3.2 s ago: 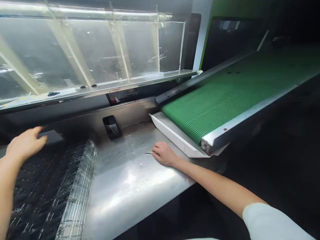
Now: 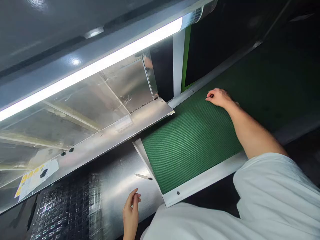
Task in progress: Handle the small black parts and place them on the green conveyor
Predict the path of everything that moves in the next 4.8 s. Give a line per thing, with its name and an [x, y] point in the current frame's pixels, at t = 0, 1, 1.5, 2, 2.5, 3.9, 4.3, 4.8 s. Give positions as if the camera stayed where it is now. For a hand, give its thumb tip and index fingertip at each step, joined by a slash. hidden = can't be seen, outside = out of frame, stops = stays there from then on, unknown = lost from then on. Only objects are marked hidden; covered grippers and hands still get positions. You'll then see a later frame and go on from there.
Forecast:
small black plastic part: [211, 96] [213, 103] [190, 135] [168, 167] [145, 201] outside hidden hidden
small black plastic part: hidden [214, 103] [191, 135] [169, 167] [145, 201] [123, 239] hidden hidden
small black plastic part: [266, 111] [266, 111] [266, 111] [266, 111] [262, 112] [149, 164] [114, 216] [119, 208]
small black plastic part: [279, 118] [279, 118] [279, 118] [274, 116] [269, 115] [151, 162] [113, 213] [116, 204]
left hand: [136, 193]/[137, 191] [142, 182]/[143, 180] [173, 159]/[172, 167] [146, 179]/[145, 185] [148, 189]/[147, 190] [123, 226]/[124, 227] outside outside
right hand: [205, 98]/[207, 98] [210, 104]/[210, 106] [169, 171]/[170, 171] [264, 118]/[266, 115] [268, 112]/[264, 111] [149, 165]/[151, 160] [115, 217]/[118, 212] [117, 204]/[121, 200]

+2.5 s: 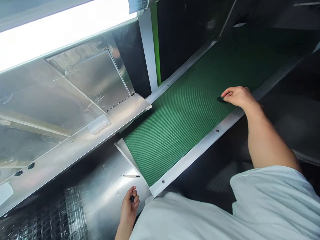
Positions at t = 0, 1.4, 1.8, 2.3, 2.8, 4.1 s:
small black plastic part: [132, 199] outside hidden hidden hidden hidden
small black plastic part: [132, 199] outside hidden hidden hidden hidden
small black plastic part: [219, 99] [131, 161] [101, 225] [107, 216] hidden hidden
small black plastic part: [225, 101] [133, 159] [99, 223] [102, 212] hidden hidden
left hand: [134, 187]/[134, 188] [111, 232]/[113, 232] outside outside outside unknown
right hand: [224, 99]/[221, 98] [131, 162]/[134, 157] [102, 226]/[105, 220] [105, 213]/[108, 207] outside unknown

